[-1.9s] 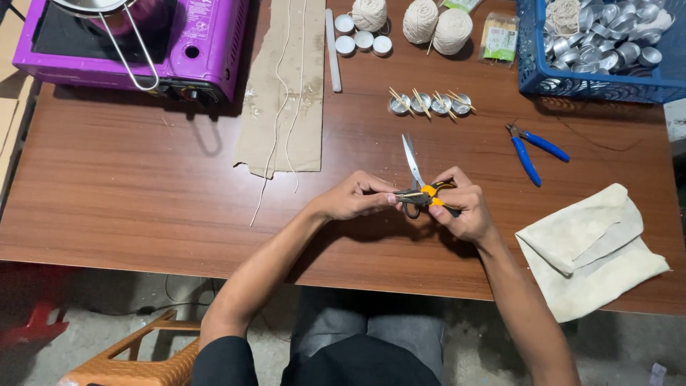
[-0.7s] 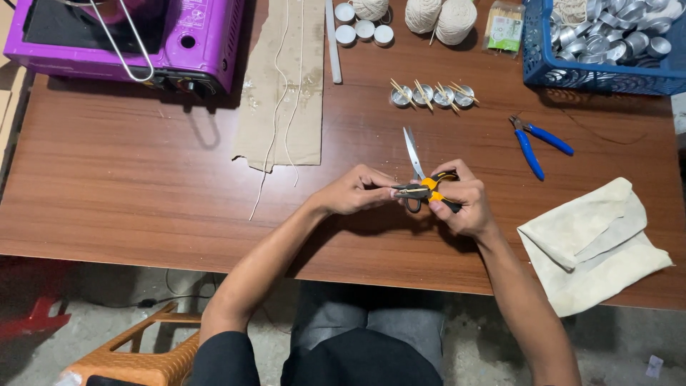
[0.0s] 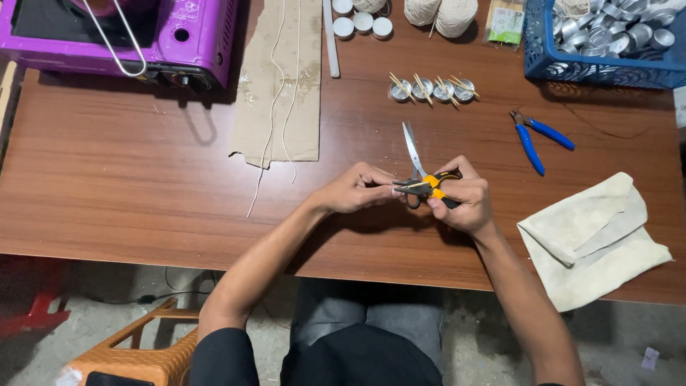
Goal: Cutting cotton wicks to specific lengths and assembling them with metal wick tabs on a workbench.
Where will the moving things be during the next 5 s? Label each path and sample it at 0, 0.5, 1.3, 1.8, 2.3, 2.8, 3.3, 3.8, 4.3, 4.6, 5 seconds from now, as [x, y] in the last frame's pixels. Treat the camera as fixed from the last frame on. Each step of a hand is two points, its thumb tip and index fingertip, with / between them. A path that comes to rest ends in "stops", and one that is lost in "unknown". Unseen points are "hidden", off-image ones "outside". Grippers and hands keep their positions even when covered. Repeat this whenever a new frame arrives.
yellow and black needle-nose pliers: [432, 188] [456, 163] [429, 190] [433, 179] [450, 167] [435, 178] [439, 174] [440, 174] [448, 163] stops
toothpick holder with wick and tab: [412, 187] [407, 169] [408, 187] [409, 192] [414, 177] [415, 185] [418, 183] [421, 183] [412, 168] [407, 162] [404, 159]
left hand: [398, 193]/[400, 207] [394, 177]/[404, 172] [401, 191]/[413, 186] [405, 196]/[415, 193] [397, 182]/[409, 182] [402, 187]/[413, 187] [404, 186]/[414, 184] [406, 188]/[417, 187] [400, 174]/[412, 173] [393, 167]/[404, 171] [390, 164]/[401, 168]
right hand: [428, 200]/[441, 209] [447, 177]/[452, 186] [410, 196]/[413, 192] [410, 183]/[426, 191] [419, 184]/[424, 165] [408, 191]/[410, 179] [413, 187]/[414, 178] [413, 187]/[416, 178] [424, 177]/[428, 174] [445, 174]/[422, 164] [442, 173]/[422, 168]

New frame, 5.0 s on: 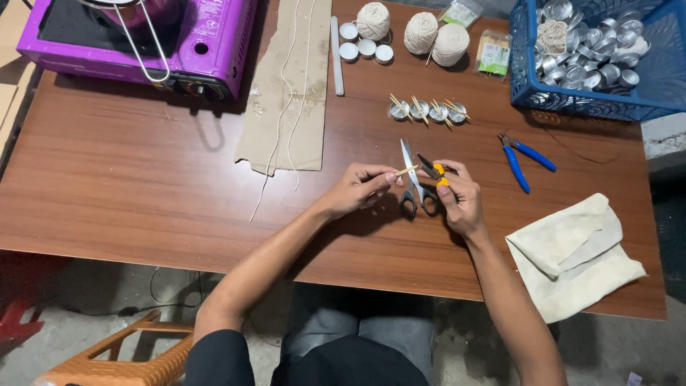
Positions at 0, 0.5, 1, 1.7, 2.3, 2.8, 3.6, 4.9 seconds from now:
yellow and black needle-nose pliers: [441, 176] [427, 186] [427, 187] [428, 188] [428, 189] [433, 184] stops
toothpick holder with wick and tab: [404, 172] [410, 183] [410, 183] [412, 185] [411, 185] [412, 180] [412, 178] [416, 183]
left hand: [391, 175]/[401, 179] [400, 186]/[410, 189] [401, 187]/[404, 198] [401, 187]/[405, 197] [402, 187]/[399, 202] [401, 182]/[411, 185] [402, 185]/[412, 180] [407, 185]/[417, 187]
right hand: [439, 185]/[420, 181] [423, 197]/[426, 208] [423, 198]/[428, 207] [423, 201]/[425, 203] [423, 200]/[429, 207] [425, 196]/[422, 191] [426, 192]/[419, 187] [428, 197]/[417, 192]

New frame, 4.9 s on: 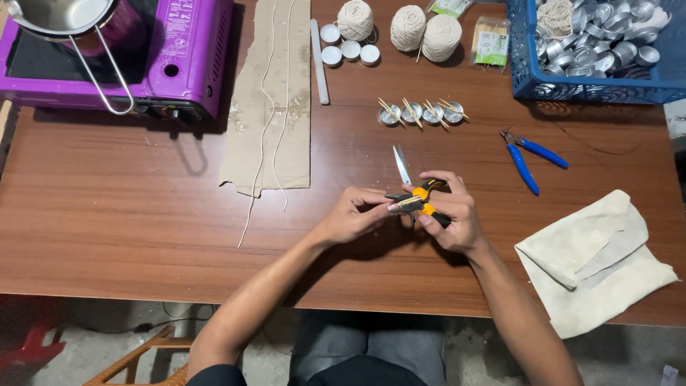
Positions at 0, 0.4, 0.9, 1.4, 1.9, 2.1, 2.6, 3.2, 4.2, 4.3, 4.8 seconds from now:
left hand: [395, 207]/[407, 209] [395, 207]/[407, 209] [395, 208]/[406, 209] [395, 208]/[407, 208] [394, 208]/[407, 205] [392, 209]/[406, 207] [395, 209]/[393, 227] [393, 207]/[404, 211] [393, 209]/[407, 201] stops
right hand: [420, 218]/[410, 211] [420, 219]/[407, 208] [420, 220]/[408, 208] [420, 219]/[406, 206] [419, 219]/[406, 207] [418, 219]/[405, 210] [416, 220]/[413, 223] [415, 219]/[417, 226] stops

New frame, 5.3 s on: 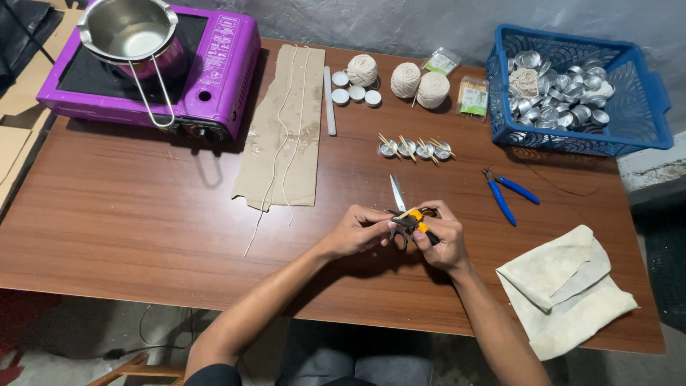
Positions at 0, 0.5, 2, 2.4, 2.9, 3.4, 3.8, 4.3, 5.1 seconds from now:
yellow and black needle-nose pliers: [419, 221] [419, 221] [456, 199] [451, 203] [455, 203] [451, 202] [474, 207] stops
toothpick holder with wick and tab: [402, 217] [404, 215] [396, 211] [399, 218] [395, 227] [391, 209] [375, 193] [376, 193] [349, 166]
left hand: [393, 225]/[404, 216] [392, 223]/[404, 215] [385, 217]/[392, 213] [386, 220]/[394, 219] [390, 227]/[395, 227] [381, 213]/[386, 215] [365, 197]/[362, 203] [366, 197]/[361, 207] [342, 177]/[344, 190]
right hand: [413, 232]/[415, 241] [414, 233]/[416, 242] [445, 203]/[460, 213] [442, 201]/[458, 206] [397, 228]/[395, 225] [448, 208]/[454, 195] [466, 209]/[476, 202] [535, 111]/[540, 115] [528, 95]/[528, 91]

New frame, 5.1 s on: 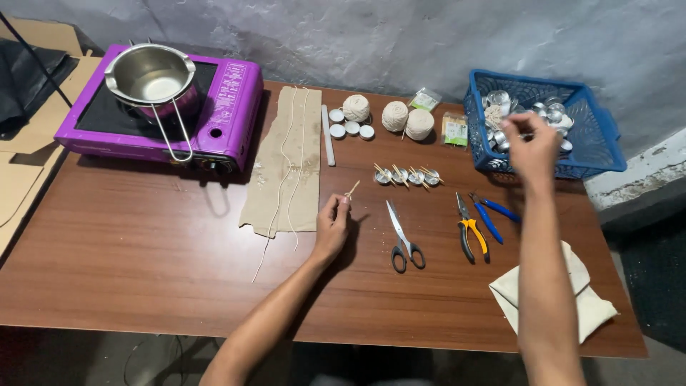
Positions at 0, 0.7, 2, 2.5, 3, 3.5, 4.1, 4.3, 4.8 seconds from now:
toothpick holder with wick and tab: [353, 190] [344, 185] [365, 209] [378, 187] [365, 174] stops
aluminium tealight cup: [522, 124] [364, 176] stops
left hand: [347, 200]/[349, 212] [342, 194]/[348, 204] [366, 216]/[368, 213] [368, 217]/[365, 220] [367, 213]/[363, 227] [365, 212]/[362, 225] [363, 211]/[367, 217] stops
right hand: [504, 125]/[504, 121] [368, 184]/[367, 177] [379, 213]/[374, 209] [384, 192]/[384, 188] [371, 181]/[373, 178] [372, 186]/[375, 179] [393, 236]/[407, 221] stops

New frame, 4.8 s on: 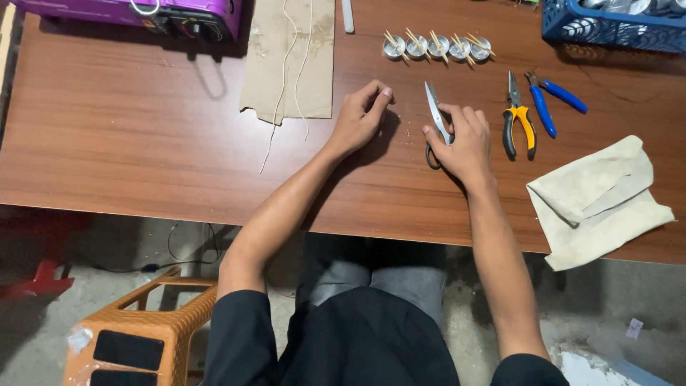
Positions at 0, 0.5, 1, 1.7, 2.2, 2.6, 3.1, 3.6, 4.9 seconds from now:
black-handled scissors: [438, 121] [435, 122] [438, 127] [455, 135] [395, 137] [331, 108] [304, 124] [298, 126] [486, 139]
long waxed cotton wick: [309, 45] [309, 45] [309, 45] [309, 45] [305, 36] [304, 35] [300, 32] stops
left hand: [388, 90]/[394, 104] [390, 91]/[396, 105] [386, 86]/[391, 101] [320, 137]/[306, 136] [305, 138]/[300, 135] [297, 136]/[298, 139] [295, 137]/[295, 138] [297, 137]/[296, 139] [332, 156]/[334, 156]
right hand: [426, 130]/[440, 110] [426, 129]/[440, 110] [430, 130]/[442, 112] [447, 155]/[469, 152] [430, 153]/[432, 139] [379, 116]/[385, 94] [365, 127]/[370, 115] [364, 126]/[369, 122] [478, 149]/[487, 142]

